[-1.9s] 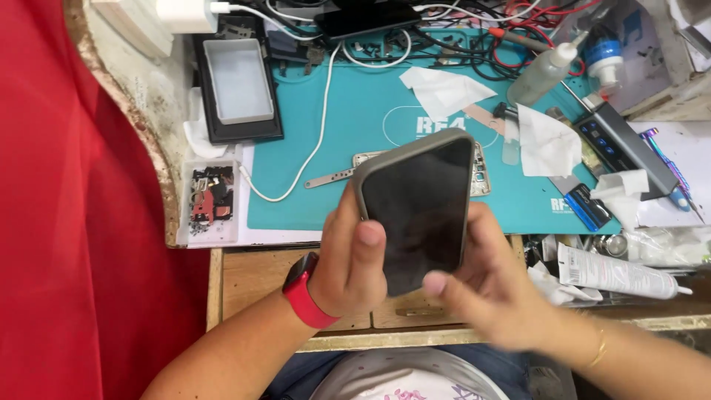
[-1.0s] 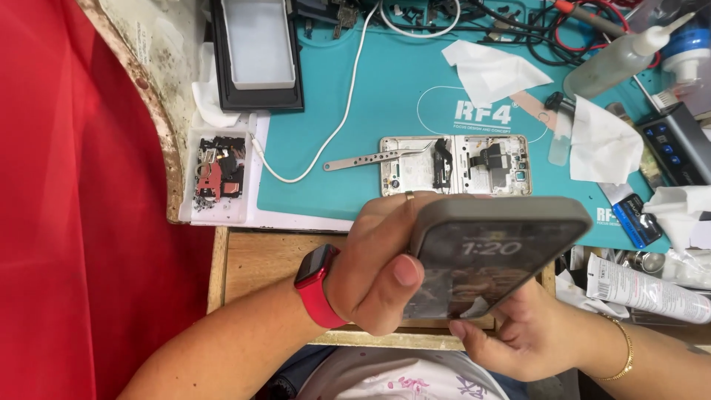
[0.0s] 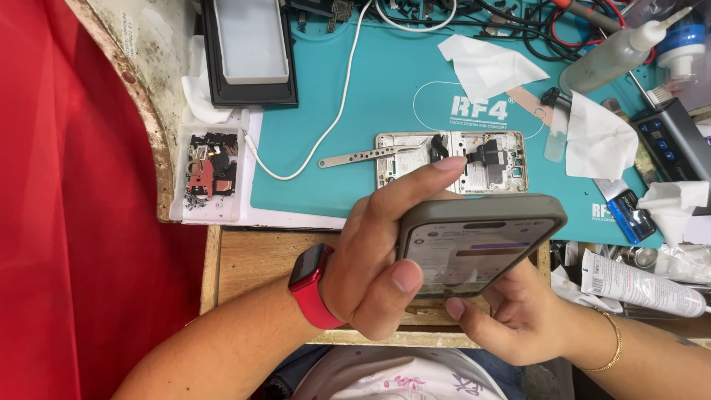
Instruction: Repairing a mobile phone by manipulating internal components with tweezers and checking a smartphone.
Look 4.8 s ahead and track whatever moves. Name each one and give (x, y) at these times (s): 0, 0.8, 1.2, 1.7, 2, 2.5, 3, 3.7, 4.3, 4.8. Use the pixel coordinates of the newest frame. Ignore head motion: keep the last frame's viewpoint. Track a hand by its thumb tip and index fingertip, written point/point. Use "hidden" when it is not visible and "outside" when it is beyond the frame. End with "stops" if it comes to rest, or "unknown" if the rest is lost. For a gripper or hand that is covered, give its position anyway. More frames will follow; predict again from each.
smartphone in gray case: (472, 247) (485, 261) (487, 264) (518, 255) (520, 258) (567, 241) (584, 257) (593, 245) (596, 250) (601, 254)
left hand: (416, 270)/(453, 166) (411, 301)/(468, 209) (412, 305)/(471, 218) (429, 297)/(481, 188) (431, 297)/(483, 191) (458, 277)/(499, 187) (461, 288)/(492, 192) (460, 280)/(480, 182) (469, 279)/(479, 186) (460, 273)/(484, 194)
right hand: (460, 302)/(449, 267) (451, 302)/(444, 298) (453, 305)/(439, 290) (468, 299)/(456, 290) (471, 302)/(459, 287) (498, 290)/(491, 273) (528, 296)/(501, 272) (539, 283)/(503, 264) (503, 286)/(497, 258) (493, 285)/(524, 246)

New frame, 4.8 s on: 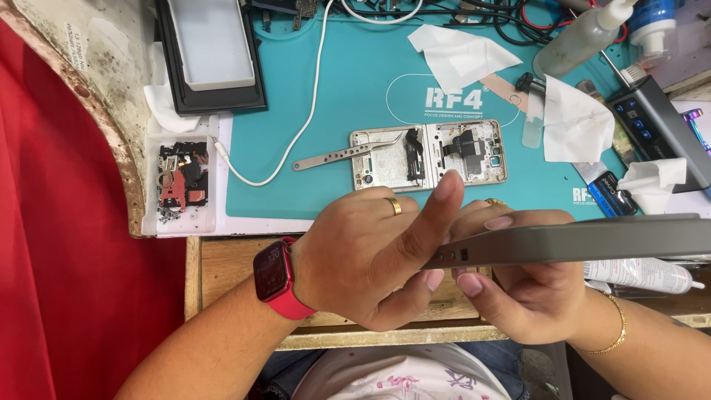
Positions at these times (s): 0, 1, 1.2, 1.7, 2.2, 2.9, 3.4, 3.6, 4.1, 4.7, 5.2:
smartphone in gray case: (572, 242) (543, 220) (539, 220) (539, 218) (526, 211) (530, 217) (535, 209) (525, 213) (529, 205) (514, 191) (519, 192)
left hand: (437, 269)/(451, 188) (436, 275)/(444, 170) (430, 271)/(440, 167) (428, 269)/(440, 167) (428, 266)/(432, 155) (428, 268)/(435, 161) (426, 264)/(437, 158) (427, 270)/(437, 165) (429, 266)/(440, 162) (433, 255)/(432, 147) (428, 252)/(434, 150)
right hand: (469, 279)/(495, 238) (467, 280)/(462, 254) (475, 281)/(475, 253) (483, 277)/(465, 267) (476, 277)/(453, 270) (479, 285)/(461, 263) (506, 271)/(475, 237) (491, 271)/(469, 266) (469, 273)/(493, 210) (470, 263)/(498, 189) (475, 267)/(470, 242)

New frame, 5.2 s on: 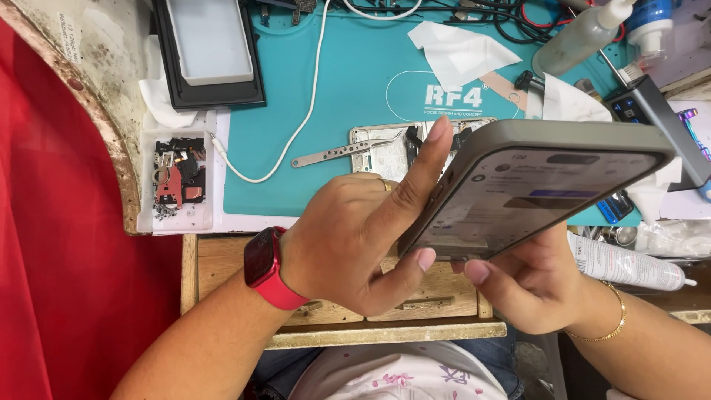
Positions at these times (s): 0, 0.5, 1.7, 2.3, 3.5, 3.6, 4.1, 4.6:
smartphone in gray case: (522, 189) (523, 193) (525, 192) (523, 193) (493, 198) (489, 200) (449, 212) (458, 219)
left hand: (430, 249)/(438, 146) (429, 254)/(438, 147) (439, 256)/(440, 147) (434, 252)/(436, 144) (413, 240)/(426, 148) (410, 237)/(420, 142) (384, 201)/(404, 167) (386, 239)/(412, 162)
right hand: (477, 264)/(472, 239) (467, 265)/(491, 199) (482, 252)/(471, 250) (475, 263)/(482, 206) (490, 257)/(462, 245) (480, 258)/(456, 253) (459, 265)/(441, 224) (452, 266)/(436, 257)

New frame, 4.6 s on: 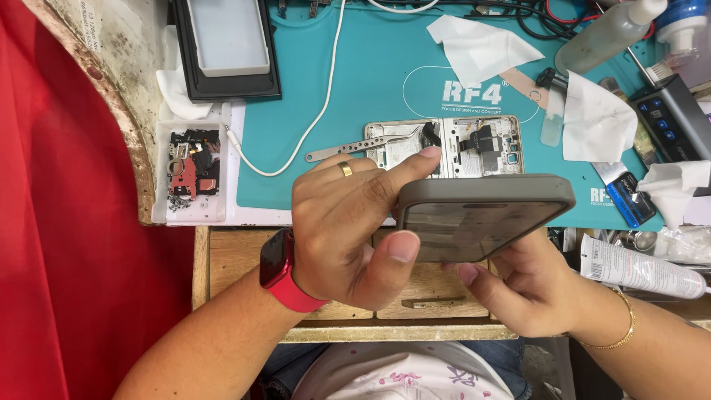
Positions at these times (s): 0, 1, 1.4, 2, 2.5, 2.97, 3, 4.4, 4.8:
smartphone in gray case: (475, 218) (528, 213) (534, 219) (521, 218) (508, 213) (506, 208) (506, 208) (578, 201) (571, 203)
left hand: (404, 237)/(430, 158) (437, 248)/(462, 149) (439, 255)/(464, 158) (428, 244)/(448, 146) (425, 238)/(440, 139) (428, 234)/(438, 132) (428, 234)/(438, 133) (447, 244)/(486, 151) (458, 242)/(477, 147)
right hand: (466, 266)/(450, 257) (510, 261)/(468, 238) (514, 255)/(490, 234) (478, 268)/(466, 258) (462, 277)/(455, 230) (459, 273)/(464, 212) (459, 273)/(465, 210) (503, 256)/(497, 245) (500, 267)/(502, 224)

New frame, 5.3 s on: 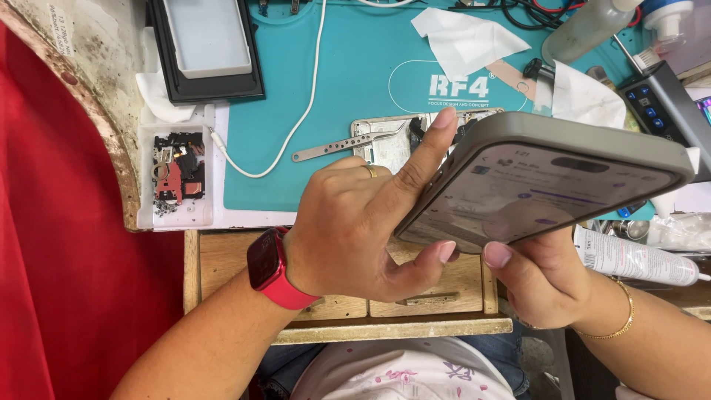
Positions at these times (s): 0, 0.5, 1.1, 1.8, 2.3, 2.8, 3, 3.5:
smartphone in gray case: (537, 183) (457, 194) (437, 232) (453, 242) (490, 194) (510, 201) (504, 200) (510, 192)
left hand: (453, 240)/(445, 130) (382, 179)/(419, 196) (359, 226)/(498, 177) (386, 270)/(499, 166) (409, 222)/(421, 125) (450, 243)/(448, 149) (438, 231)/(441, 153) (413, 228)/(434, 144)
right hand: (501, 251)/(481, 206) (475, 258)/(451, 191) (447, 293)/(424, 274) (453, 293)/(421, 265) (470, 270)/(456, 219) (479, 273)/(468, 216) (474, 273)/(458, 222) (477, 266)/(458, 237)

